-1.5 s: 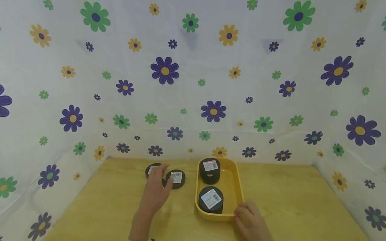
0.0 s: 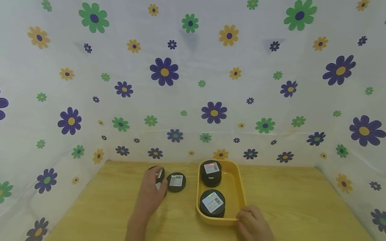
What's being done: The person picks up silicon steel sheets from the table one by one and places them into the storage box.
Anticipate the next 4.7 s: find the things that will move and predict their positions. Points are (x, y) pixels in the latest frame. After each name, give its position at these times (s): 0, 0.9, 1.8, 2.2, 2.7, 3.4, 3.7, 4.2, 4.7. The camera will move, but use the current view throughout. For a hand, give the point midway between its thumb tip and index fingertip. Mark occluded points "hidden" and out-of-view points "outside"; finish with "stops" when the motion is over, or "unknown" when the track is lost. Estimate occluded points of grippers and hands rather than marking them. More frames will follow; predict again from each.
black round disc with label: (159, 188) (159, 188) (158, 189) (158, 189) (159, 190) (159, 192) (159, 193) stops
left hand: (160, 171) (155, 176) (159, 183) (158, 183) (156, 183) (156, 185) (157, 187) (156, 190) (157, 191)

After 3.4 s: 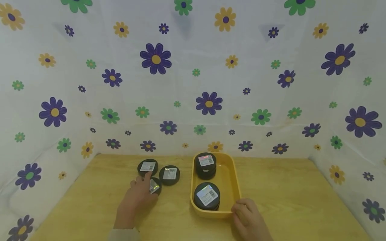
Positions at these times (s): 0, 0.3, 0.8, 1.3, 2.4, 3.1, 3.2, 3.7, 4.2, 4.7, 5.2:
black round disc with label: (151, 187) (152, 188) (152, 191) (151, 191) (152, 190) (153, 186) (153, 185) (155, 183) (161, 179) (165, 177) (167, 177)
left hand: (149, 180) (150, 181) (149, 185) (150, 185) (151, 186) (151, 182) (151, 181) (154, 177) (159, 174) (163, 172) (166, 171)

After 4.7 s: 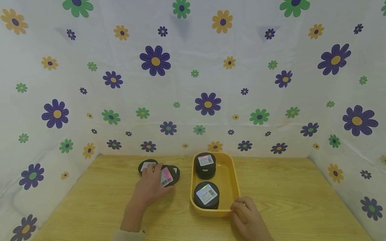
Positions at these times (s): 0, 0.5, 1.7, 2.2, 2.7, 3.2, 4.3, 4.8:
black round disc with label: (165, 177) (167, 176) (192, 169) (202, 167) (220, 167) (226, 172) (226, 182) (226, 183)
left hand: (164, 172) (166, 171) (189, 165) (200, 162) (215, 163) (221, 167) (220, 178) (219, 179)

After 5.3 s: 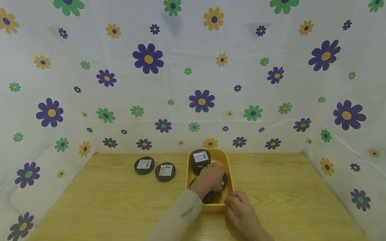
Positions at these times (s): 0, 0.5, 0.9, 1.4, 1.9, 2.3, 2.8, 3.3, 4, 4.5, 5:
left hand: (214, 175) (214, 174) (214, 174) (214, 174) (214, 172) (213, 172) (213, 164) (200, 157) (175, 161) (165, 165) (163, 169)

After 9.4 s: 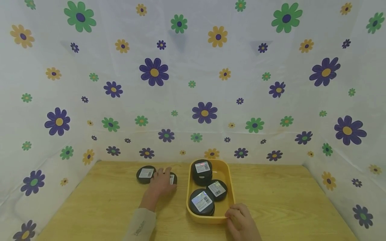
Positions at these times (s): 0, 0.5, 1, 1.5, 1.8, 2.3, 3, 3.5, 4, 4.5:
black round disc with label: (168, 181) (168, 181) (168, 182) (167, 183) (167, 184) (168, 184) (169, 183) (170, 182) (173, 178) (180, 177)
left hand: (168, 173) (168, 173) (167, 175) (168, 176) (168, 177) (168, 177) (167, 176) (168, 176) (171, 173) (178, 172)

